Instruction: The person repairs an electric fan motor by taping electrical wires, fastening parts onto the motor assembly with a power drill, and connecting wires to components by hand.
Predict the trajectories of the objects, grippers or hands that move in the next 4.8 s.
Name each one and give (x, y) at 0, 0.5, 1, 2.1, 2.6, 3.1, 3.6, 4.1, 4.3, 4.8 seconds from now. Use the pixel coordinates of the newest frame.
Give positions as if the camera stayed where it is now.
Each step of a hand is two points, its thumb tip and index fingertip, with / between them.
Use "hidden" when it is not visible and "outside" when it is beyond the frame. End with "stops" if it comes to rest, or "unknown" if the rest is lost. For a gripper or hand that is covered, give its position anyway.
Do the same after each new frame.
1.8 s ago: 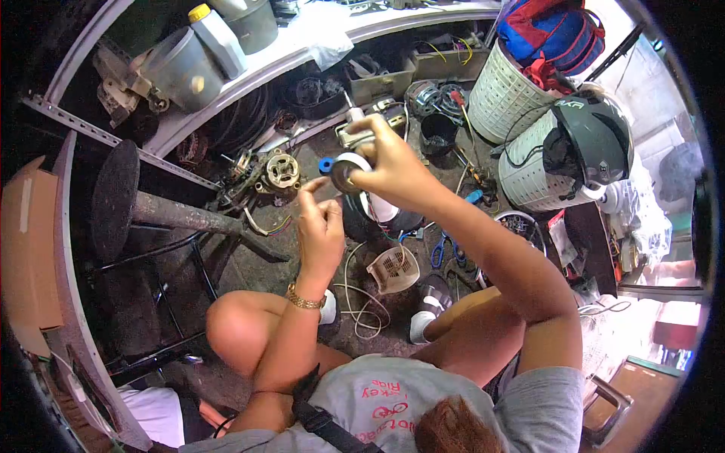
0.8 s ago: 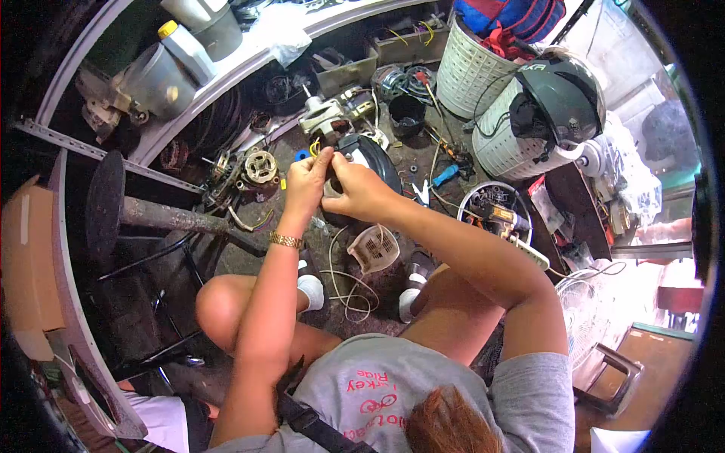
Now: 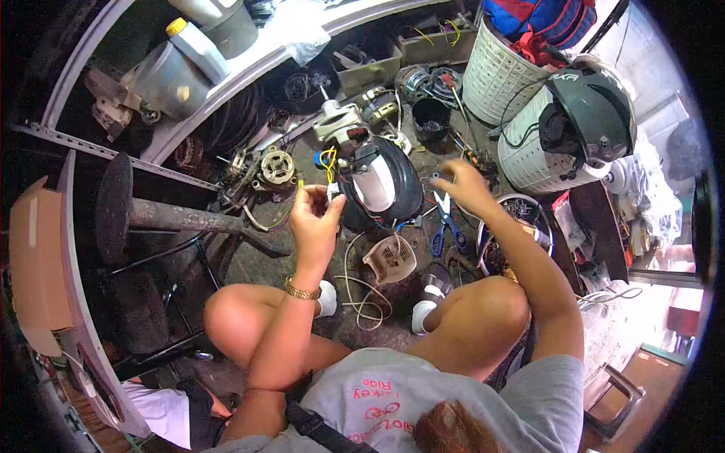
roll of tape: (411, 193) (438, 193) stops
electric fan stand with motor: (367, 170) (367, 170) (367, 170) (367, 170) (367, 170) (367, 170) (367, 170) (373, 161) (380, 162) (348, 183)
black capacitor with wires: hidden hidden (326, 254) (417, 185) (416, 195) (413, 191) (412, 166) (388, 158) (377, 159) (324, 117)
left hand: (342, 194)/(331, 192) (336, 198)/(327, 202) (334, 198)/(343, 205) (395, 188)/(388, 173) (403, 202)/(400, 202) (404, 198)/(399, 194) (402, 190)/(396, 175) (350, 167)/(363, 128) (339, 155)/(354, 120) (291, 133)/(292, 97)
right hand: (431, 185)/(440, 168) (334, 191)/(335, 192) (340, 191)/(338, 193) (432, 164)/(417, 175) (417, 205)/(421, 195) (414, 200)/(421, 186) (417, 170)/(407, 152) (400, 155)/(377, 149) (384, 165)/(368, 149) (335, 130)/(315, 105)

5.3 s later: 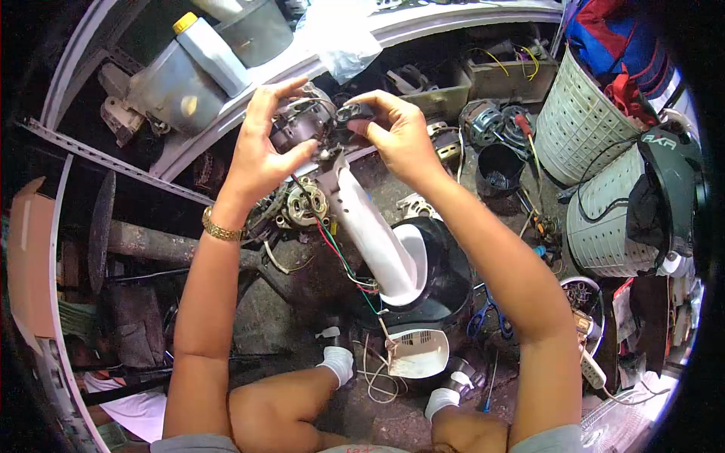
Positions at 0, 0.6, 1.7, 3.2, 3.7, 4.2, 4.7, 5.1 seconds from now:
electric fan stand with motor: (372, 232) (388, 231) (344, 250) (298, 254) (299, 252) (297, 251) (339, 253) (353, 234)
black capacitor with wires: (356, 114) (378, 99) (241, 141) (194, 167) (198, 159) (197, 155) (248, 138) (292, 113)
blue-handled scissors: (489, 315) (489, 315) (489, 315) (474, 351) (478, 357) stops
left hand: (316, 142)/(309, 87) (364, 110)/(351, 74) (242, 146)/(232, 133) (193, 171)/(183, 173) (198, 172)/(187, 171) (195, 161)/(185, 161) (247, 146)/(234, 136) (281, 123)/(267, 114)
right hand: (348, 126)/(345, 110) (378, 111)/(372, 92) (500, 293)/(501, 288) (445, 347)/(448, 338) (461, 308)/(465, 299) (432, 322)/(431, 319) (422, 324)/(423, 314) (395, 164)/(388, 159)

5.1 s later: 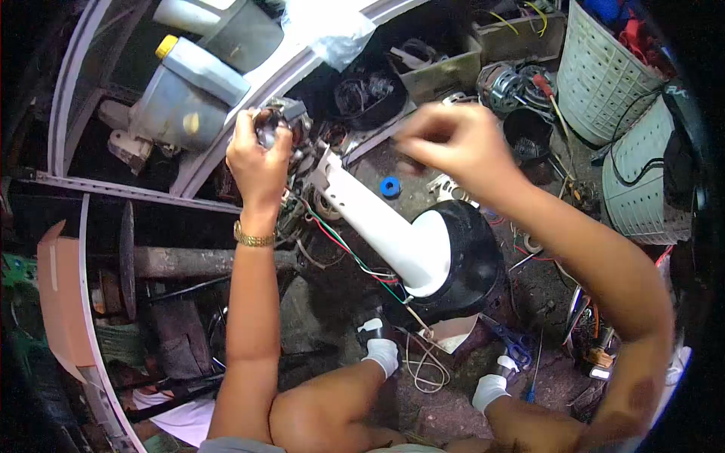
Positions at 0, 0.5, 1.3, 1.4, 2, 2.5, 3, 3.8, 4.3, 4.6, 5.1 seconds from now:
black capacitor with wires: (291, 111) (304, 105) (301, 90) (302, 92) (298, 92) (310, 89) (318, 89) (325, 80) (319, 84) stops
left hand: (282, 124)/(266, 118) (289, 115)/(274, 102) (301, 110)/(276, 99) (298, 108)/(277, 101) (274, 103)/(278, 108) (302, 108)/(295, 94) (303, 101)/(294, 93) (311, 99)/(301, 88) (313, 98)/(304, 88) stops
right hand: (406, 149)/(398, 144) (347, 121)/(346, 113) (306, 105)/(309, 91) (307, 108)/(310, 93) (299, 104)/(303, 93) (309, 93)/(315, 82) (331, 105)/(328, 96) (329, 103)/(326, 90) (330, 102)/(327, 93) (329, 101)/(326, 92) (326, 98)/(328, 78)

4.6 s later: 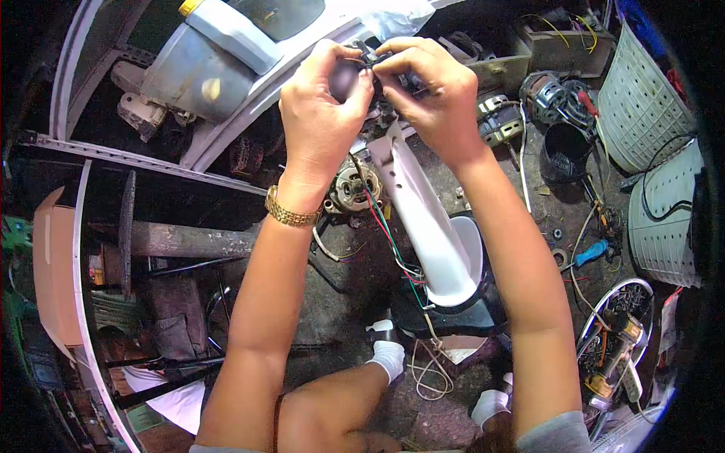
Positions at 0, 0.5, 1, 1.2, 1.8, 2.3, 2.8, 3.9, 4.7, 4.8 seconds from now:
black capacitor with wires: (374, 59) (376, 54) (381, 60) (401, 77) (405, 94) (412, 107) (405, 108) (401, 105) (398, 108) (395, 109)
left hand: (366, 72)/(355, 58) (371, 75)/(357, 59) (374, 79)/(359, 57) (383, 83)/(364, 55) (384, 92)/(373, 56) (375, 104)/(378, 78) (383, 93)/(376, 81) (388, 102)/(377, 81) (383, 88)/(375, 81) (382, 86)/(374, 79)
right hand: (385, 79)/(384, 68) (384, 76)/(388, 52) (394, 69)/(392, 55) (400, 75)/(397, 61) (397, 76)/(391, 64) (414, 86)/(398, 71) (402, 89)/(408, 64) (396, 88)/(399, 80) (402, 87)/(399, 81) (405, 90)/(402, 85)

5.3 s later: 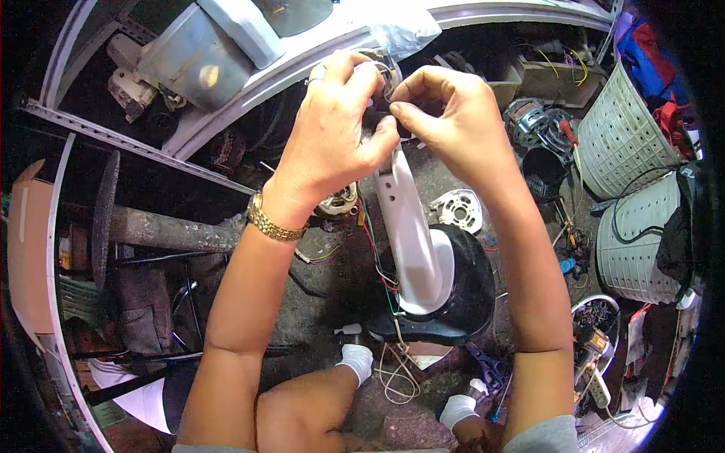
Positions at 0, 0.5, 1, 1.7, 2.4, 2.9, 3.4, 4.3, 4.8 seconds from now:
electric fan stand with motor: (408, 233) (408, 234) (409, 234) (410, 239) (412, 237) (420, 242) (420, 251) (416, 224) (412, 246)
black capacitor with wires: (391, 119) (394, 126) (395, 131) (406, 131) (410, 130) (420, 133) (393, 144) (385, 139) (381, 134)
left hand: (389, 121)/(376, 96) (382, 114)/(366, 102) (382, 111)/(366, 100) (389, 117)/(377, 104) (397, 116)/(384, 109) (406, 112)/(397, 102) (391, 121)/(375, 112) (378, 119)/(369, 107) (375, 111)/(365, 103)
right hand: (399, 105)/(398, 97) (399, 108)/(389, 102) (401, 117)/(391, 106) (409, 103)/(401, 105) (433, 99)/(426, 93) (438, 126)/(437, 113) (512, 138)/(504, 132) (456, 191)/(459, 186) (399, 133)/(399, 123)

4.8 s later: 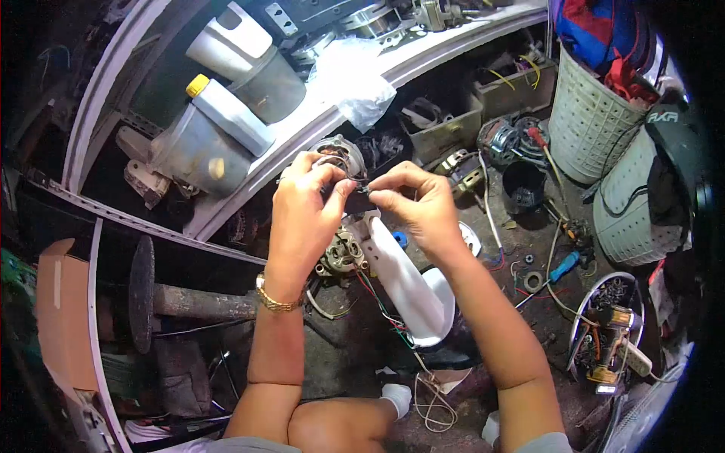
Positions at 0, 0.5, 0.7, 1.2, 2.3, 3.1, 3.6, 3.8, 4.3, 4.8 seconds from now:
electric fan stand with motor: (401, 281) (405, 285) (410, 284) (408, 283) (394, 272) (395, 274) (398, 273) (408, 273) (427, 287) (412, 293)
black capacitor with wires: (359, 200) (378, 200) (384, 204) (393, 208) (382, 175) (385, 170) (384, 169) (378, 175) (384, 179) (367, 179)
yellow and black cordless drill: (609, 345) (609, 345) (609, 345) (609, 345) (609, 345) (609, 345) (609, 345) (609, 345) (609, 345) (617, 329)
left hand: (350, 184)/(342, 179) (371, 181)/(362, 177) (376, 192)/(368, 183) (377, 200)/(367, 189) (378, 194)/(364, 160) (378, 179)/(367, 156) (380, 183)/(368, 157) (376, 179)/(366, 154) (362, 174)/(360, 148) (363, 188)/(356, 163)
right hand: (371, 197)/(370, 189) (387, 190)/(385, 185) (385, 196)/(385, 189) (387, 200)/(386, 196) (403, 182)/(397, 170) (401, 166)/(396, 156) (396, 178)/(390, 160) (424, 164)/(423, 145) (637, 283)/(638, 278) (612, 345)/(635, 327)

